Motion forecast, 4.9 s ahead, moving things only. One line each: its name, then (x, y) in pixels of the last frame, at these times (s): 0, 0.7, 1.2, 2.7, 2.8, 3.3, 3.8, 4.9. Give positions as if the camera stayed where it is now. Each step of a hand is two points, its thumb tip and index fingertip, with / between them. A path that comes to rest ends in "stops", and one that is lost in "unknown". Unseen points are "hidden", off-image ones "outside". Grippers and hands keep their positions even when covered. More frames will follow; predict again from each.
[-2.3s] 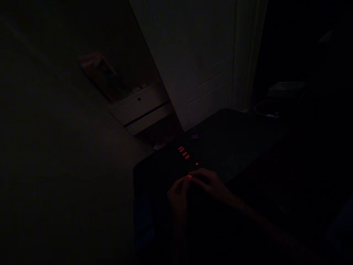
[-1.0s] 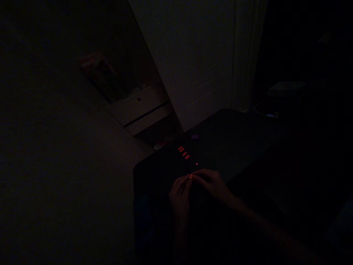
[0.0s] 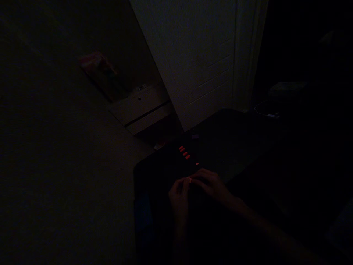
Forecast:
small orange folded paper piece: (190, 179) (190, 179) (190, 178) (188, 180) (186, 179) hidden hidden (187, 187)
left hand: (188, 179)/(189, 181) (190, 179)/(189, 179) (191, 179)/(190, 178) (186, 179)/(183, 174) (186, 179)/(182, 174) (181, 177)/(176, 172) (186, 184)/(178, 172) (184, 185)/(179, 174)
right hand: (192, 180)/(190, 180) (193, 181)/(189, 177) (193, 181)/(189, 178) (190, 183)/(185, 181) (189, 184)/(184, 180) (185, 181)/(178, 176) (187, 187)/(183, 184) (189, 189)/(185, 188)

